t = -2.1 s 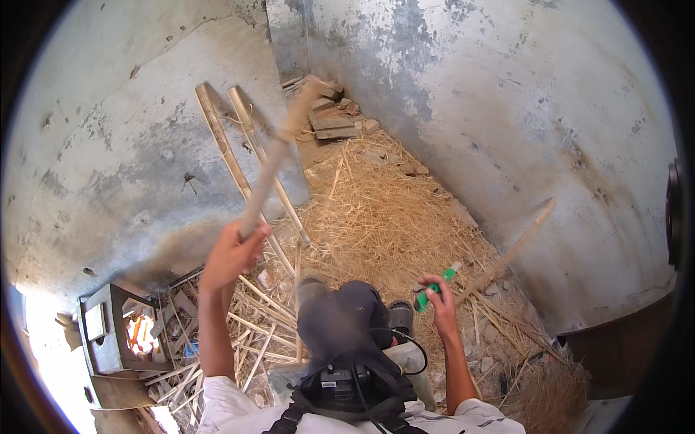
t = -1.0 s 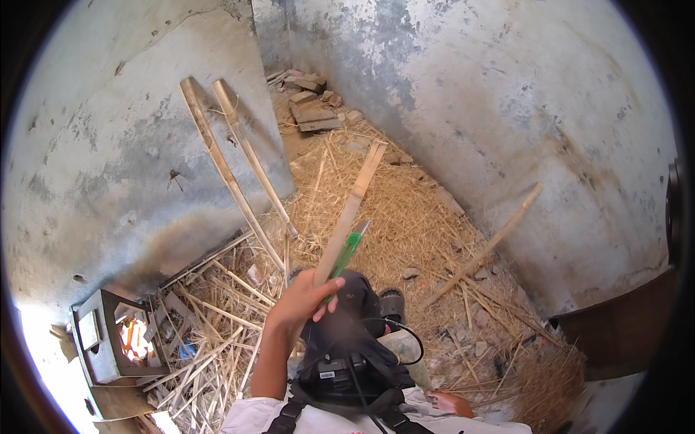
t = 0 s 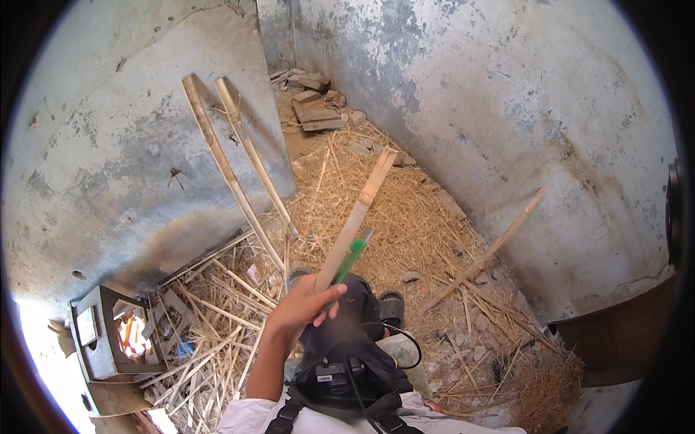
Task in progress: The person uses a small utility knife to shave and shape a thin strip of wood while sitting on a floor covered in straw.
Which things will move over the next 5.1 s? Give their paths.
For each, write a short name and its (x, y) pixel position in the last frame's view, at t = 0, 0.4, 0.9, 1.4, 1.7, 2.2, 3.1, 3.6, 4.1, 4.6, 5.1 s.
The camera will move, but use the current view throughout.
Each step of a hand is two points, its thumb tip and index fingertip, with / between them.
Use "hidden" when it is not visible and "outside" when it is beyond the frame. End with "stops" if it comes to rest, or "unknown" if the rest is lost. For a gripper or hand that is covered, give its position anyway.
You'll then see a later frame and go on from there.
flat bamboo strip: (330, 268) (330, 268) (330, 269) (340, 277) (355, 288) (327, 293) (339, 303) (333, 301) (318, 295) (338, 313) (340, 324)
green utility knife: (346, 264) (348, 265) (348, 265) (361, 268) (380, 274) (428, 248) (420, 231) (406, 266) (433, 265) (427, 257) (427, 262)
left hand: (346, 287)/(340, 291) (347, 289)/(342, 291) (347, 288)/(342, 291) (355, 294)/(352, 296) (372, 305)/(372, 306) (323, 292)/(354, 312) (326, 311)/(341, 326) (326, 305)/(326, 329) (333, 297)/(315, 302) (356, 314)/(341, 309) (354, 323)/(359, 327)
right hand: (424, 397)/(418, 397) (424, 397)/(419, 395) (427, 395)/(422, 393) (439, 303)/(427, 295) (379, 277)/(357, 273) (428, 241)/(413, 243) (399, 235)/(387, 224) (407, 271)/(401, 271) (412, 259)/(422, 250) (411, 248)/(400, 242) (411, 254)/(395, 244)

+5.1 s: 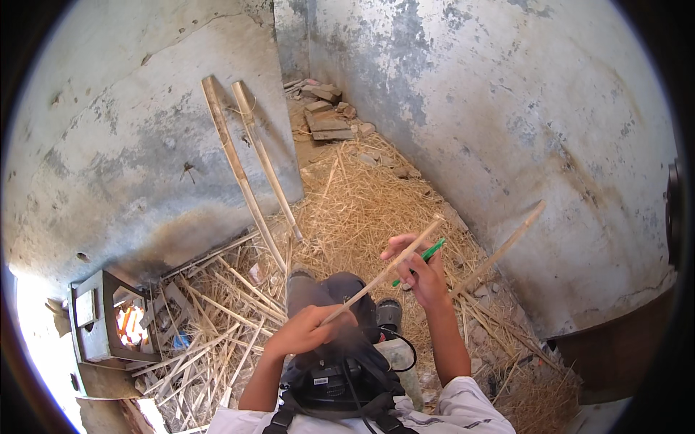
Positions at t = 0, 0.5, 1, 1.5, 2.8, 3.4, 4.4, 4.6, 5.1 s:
flat bamboo strip: (335, 315) (336, 316) (340, 302) (325, 299) (319, 310) (323, 296) stops
green utility knife: (421, 259) (426, 265) (407, 257) (405, 285) (428, 256) (355, 278) stops
left hand: (348, 315)/(353, 321) (348, 316)/(357, 306) (365, 291)/(367, 286) (349, 286)/(354, 293) (340, 300)/(338, 313) (346, 289)/(349, 305) stops
right hand: (406, 250)/(392, 241) (396, 254)/(396, 255) (399, 263)/(389, 248) (389, 293)/(391, 266) (436, 245)/(421, 238) (430, 339)/(427, 343) (403, 369)/(402, 365) (406, 368)/(404, 368) (408, 287)/(400, 280)

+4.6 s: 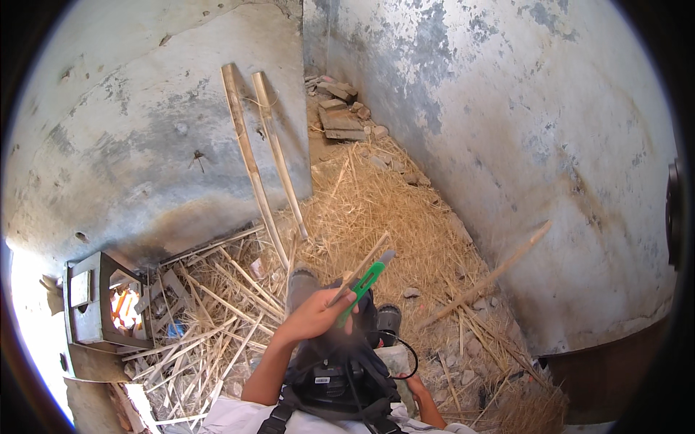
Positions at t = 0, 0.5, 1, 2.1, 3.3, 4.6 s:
flat bamboo strip: (331, 301) (330, 302) (320, 310) (323, 328) (312, 327) (326, 332)
green utility knife: (364, 284) (365, 285) (417, 273) (373, 294) (411, 284) (417, 275)
left hand: (355, 295)/(355, 312) (354, 296)/(353, 312) (341, 292)/(347, 305) (358, 294)/(349, 300) (369, 304)/(338, 295) (357, 294)/(345, 328)
right hand: (399, 374)/(397, 374) (411, 296)/(403, 288) (430, 251)/(415, 261) (361, 300)/(373, 291) (400, 286)/(410, 281) (399, 273)/(391, 269)

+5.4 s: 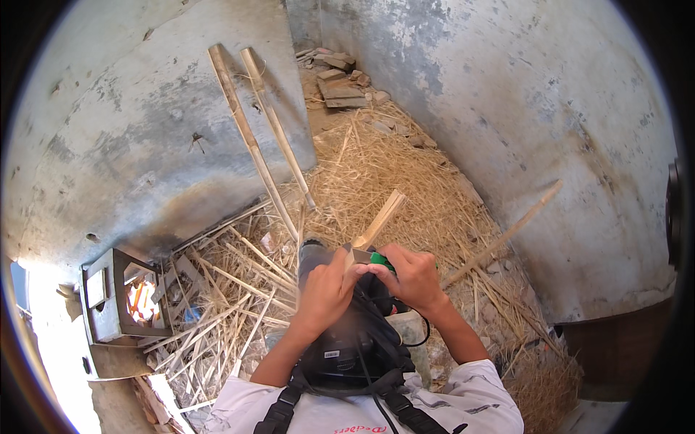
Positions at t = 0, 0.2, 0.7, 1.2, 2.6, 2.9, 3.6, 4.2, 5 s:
flat bamboo strip: (324, 295) (323, 291) (320, 300) (326, 298) (346, 231) (332, 200) (270, 225) (251, 250) (316, 292)
green utility knife: (381, 260) (382, 256) (450, 213) (389, 253) (522, 221) (520, 224) (442, 231) (474, 232) (443, 222)
left hand: (364, 263)/(350, 262) (357, 260)/(340, 261) (355, 268)/(340, 274) (357, 263)/(355, 270) (216, 248)/(198, 227) (175, 247)/(173, 230) (164, 227)/(182, 233) (256, 243)/(251, 259) (333, 295)/(309, 294)
right hand: (366, 267)/(381, 255) (366, 264)/(382, 253) (441, 215)/(440, 218) (374, 260)/(386, 248) (531, 195)/(520, 193) (533, 202)/(522, 198) (444, 203)/(433, 204) (476, 210)/(466, 200) (421, 211)/(414, 192)

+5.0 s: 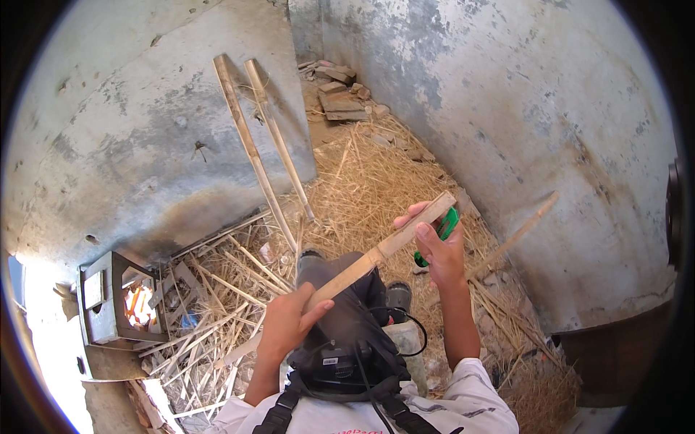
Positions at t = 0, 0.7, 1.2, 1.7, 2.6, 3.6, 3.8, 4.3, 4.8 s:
flat bamboo strip: (315, 299) (328, 290) (330, 293) (327, 297) (333, 301) (328, 300) (328, 300) (321, 313) (326, 303)
green utility knife: (440, 233) (435, 235) (384, 271) (380, 267) (382, 270) (385, 264) (376, 273) (439, 224) (379, 276)
left hand: (331, 304)/(308, 303) (349, 271)/(348, 273) (347, 276)/(340, 282) (346, 278)/(336, 280) (349, 282)/(347, 295) (336, 281)/(340, 309) (343, 284)/(339, 297) (343, 301)/(331, 305) (352, 288)/(333, 292)
right hand: (419, 223)/(412, 205) (421, 245)/(422, 229) (370, 281)/(379, 263) (371, 270)/(382, 257) (370, 279)/(381, 264) (374, 272)/(384, 255) (365, 281)/(375, 265) (429, 218)/(435, 220) (366, 285)/(377, 271)

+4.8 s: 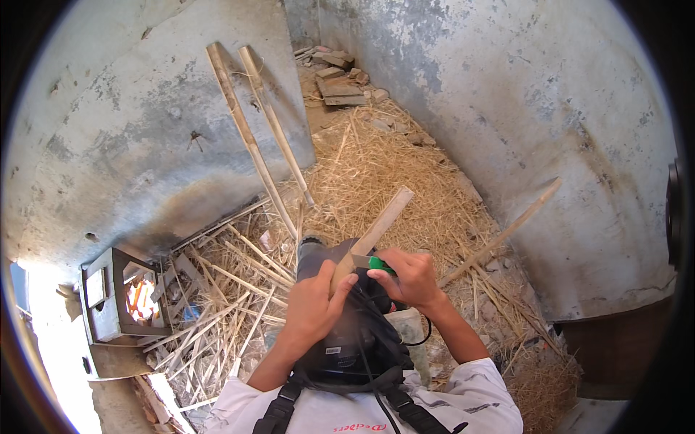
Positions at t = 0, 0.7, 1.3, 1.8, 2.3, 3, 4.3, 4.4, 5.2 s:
green utility knife: (379, 264) (400, 233) (374, 258) (459, 199) (377, 259) (412, 222) (394, 252) (406, 241) (372, 268)
left hand: (352, 276)/(333, 281) (343, 277)/(325, 284) (338, 273)/(336, 288) (337, 290)/(333, 307) (339, 275)/(338, 298) (335, 282)/(331, 298) (348, 287)/(338, 294) (346, 288)/(337, 295) (346, 280)/(341, 285)
right hand: (366, 273)/(377, 258) (389, 235)/(400, 227) (363, 265)/(376, 251) (449, 194)/(452, 195) (365, 269)/(378, 253) (412, 217)/(422, 215) (385, 255)/(396, 243) (394, 245)/(404, 235) (361, 278)/(376, 263)

